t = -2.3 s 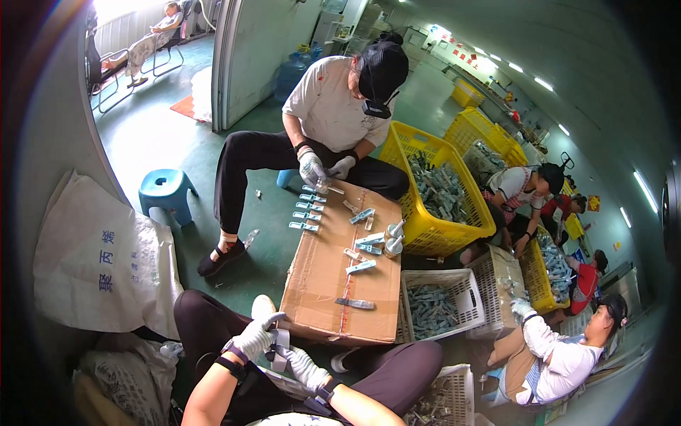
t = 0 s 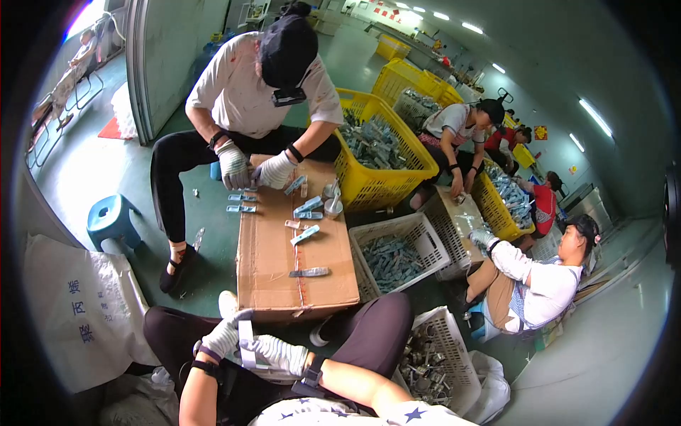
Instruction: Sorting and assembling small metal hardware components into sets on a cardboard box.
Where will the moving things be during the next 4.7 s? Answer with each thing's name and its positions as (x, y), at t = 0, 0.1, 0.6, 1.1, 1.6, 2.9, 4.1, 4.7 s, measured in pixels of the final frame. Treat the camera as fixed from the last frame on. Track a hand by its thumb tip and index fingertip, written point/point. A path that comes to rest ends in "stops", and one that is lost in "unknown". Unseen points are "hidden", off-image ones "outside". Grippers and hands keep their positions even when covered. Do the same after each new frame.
left hand: (247, 316)/(250, 317) (248, 316)/(252, 316) (253, 327)/(252, 325) (256, 330)/(257, 323) (256, 334)/(260, 322) (254, 322)/(249, 327) (256, 323)/(256, 324) (257, 329)/(257, 317)
right hand: (248, 338)/(234, 337) (245, 342)/(237, 345) (246, 345)/(236, 349) (315, 276)/(311, 268) (314, 278)/(314, 275) (311, 281)/(311, 278) stops

